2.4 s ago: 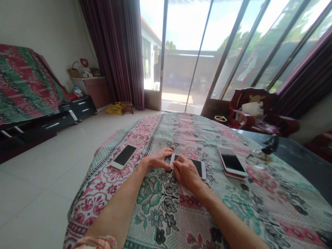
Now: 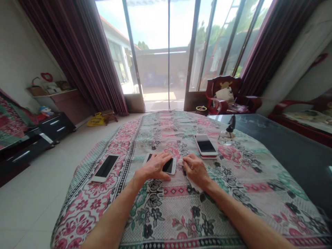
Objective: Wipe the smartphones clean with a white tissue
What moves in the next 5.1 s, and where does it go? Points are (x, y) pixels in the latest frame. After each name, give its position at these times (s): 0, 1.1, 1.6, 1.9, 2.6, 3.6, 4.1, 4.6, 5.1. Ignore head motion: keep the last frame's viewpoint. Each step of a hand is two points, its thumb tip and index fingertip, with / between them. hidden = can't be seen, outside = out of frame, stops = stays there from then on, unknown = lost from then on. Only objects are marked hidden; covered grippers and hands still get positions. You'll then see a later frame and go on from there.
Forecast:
white smartphone: (160, 164) (161, 157) (162, 160) (161, 165) (162, 167) (163, 159) (165, 162) stops
left hand: (168, 180)/(174, 158) (167, 167)/(170, 149) (170, 172)/(173, 153) (167, 180)/(179, 167) (165, 157)/(153, 146) (168, 170)/(170, 147) (169, 173)/(173, 150) stops

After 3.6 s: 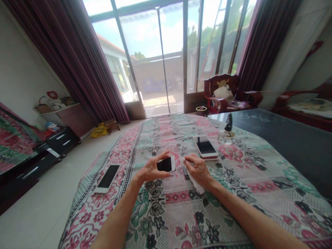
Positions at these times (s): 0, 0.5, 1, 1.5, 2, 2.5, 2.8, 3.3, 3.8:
white tissue: (197, 185) (194, 187) (195, 191) (194, 192) (194, 191) (194, 192) (194, 196) stops
left hand: (168, 175)/(168, 151) (169, 179)/(172, 155) (169, 178)/(171, 154) (170, 179)/(172, 156) (172, 181)/(174, 157) (171, 181)/(173, 157) (170, 180)/(172, 156) (169, 177)/(169, 156) (171, 180)/(172, 157)
right hand: (185, 161)/(183, 161) (181, 161)/(178, 161) (179, 164)/(177, 165) (180, 164)/(178, 166) (181, 163)/(179, 165) (180, 164)/(179, 166) (180, 167)/(178, 169) stops

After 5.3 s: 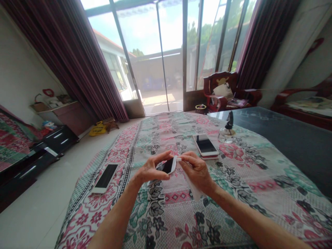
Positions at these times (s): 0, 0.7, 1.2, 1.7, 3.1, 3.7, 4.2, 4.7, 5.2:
white smartphone: (166, 167) (165, 165) (165, 165) (164, 165) (154, 174) (163, 176) (163, 176) (159, 166) (162, 167)
white tissue: (194, 190) (193, 197) (194, 196) (192, 199) (195, 189) (196, 190) (195, 189) (196, 189) (193, 195)
left hand: (167, 179)/(171, 152) (165, 177)/(169, 152) (164, 176)/(169, 152) (164, 177)/(169, 153) (141, 169)/(154, 155) (161, 190)/(172, 165) (171, 189)/(175, 169) (163, 174)/(167, 159) (168, 178)/(170, 161)
right hand: (181, 161)/(177, 160) (178, 169)/(172, 166) (180, 166)/(174, 165) (178, 170)/(172, 167) (181, 164)/(179, 164) (181, 164)/(179, 164) (182, 164)/(179, 164) (182, 164)/(179, 164) (177, 166)/(175, 166)

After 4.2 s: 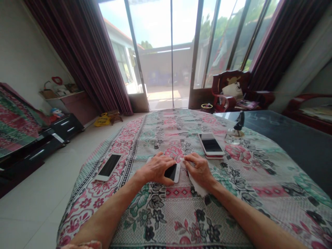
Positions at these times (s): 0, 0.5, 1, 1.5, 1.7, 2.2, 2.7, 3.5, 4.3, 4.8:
white smartphone: (165, 171) (163, 160) (165, 162) (165, 163) (166, 167) (166, 164) (168, 165) (168, 160) stops
white tissue: (198, 187) (199, 187) (195, 192) (196, 195) (197, 188) (205, 205) stops
left hand: (173, 184)/(177, 165) (166, 169)/(171, 154) (171, 173)/(174, 157) (172, 175)/(174, 157) (174, 181)/(176, 160) (172, 177)/(179, 158) (167, 178)/(172, 153) (161, 169)/(163, 145) (160, 156)/(161, 150) (163, 164)/(163, 151)
right hand: (185, 161)/(183, 161) (186, 161)/(183, 161) (181, 162)/(179, 162) (180, 164)/(178, 165) (185, 161)/(182, 162) (183, 164)/(181, 159) (184, 167)/(178, 158) (185, 165)/(179, 162) (183, 169)/(176, 161) (180, 173)/(175, 161)

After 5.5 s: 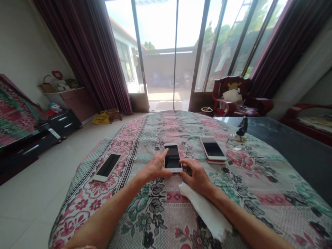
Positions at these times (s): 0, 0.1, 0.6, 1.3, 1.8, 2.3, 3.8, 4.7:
white smartphone: (173, 158) (173, 156) (176, 155) (175, 154) (175, 155) (177, 150) (185, 158) (179, 152)
left hand: (171, 174)/(167, 150) (172, 173)/(168, 150) (177, 170)/(175, 159) (172, 164)/(174, 156) (174, 168)/(175, 159) (168, 166)/(168, 145) (179, 169)/(183, 155) (163, 153)/(160, 140)
right hand: (184, 172)/(180, 163) (184, 171)/(180, 163) (185, 170)/(181, 160) (183, 167)/(181, 161) (184, 170)/(180, 158) (187, 167)/(184, 155) (195, 170)/(187, 162) (184, 152)/(183, 149)

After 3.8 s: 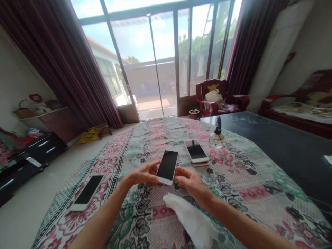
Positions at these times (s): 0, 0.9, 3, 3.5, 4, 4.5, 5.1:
white smartphone: (168, 167) (164, 161) (196, 147) (197, 148) (196, 149) (195, 149) (193, 151)
left hand: (162, 180)/(167, 163) (149, 164)/(145, 151) (192, 143)/(189, 141) (191, 145)/(190, 145) (191, 147)/(189, 145) (190, 148)/(188, 144) (170, 165)/(173, 159)
right hand: (177, 178)/(170, 170) (169, 159)/(168, 156) (204, 145)/(201, 142) (205, 147)/(201, 143) (204, 149)/(200, 146) (203, 150)/(200, 146) (194, 151)/(190, 145)

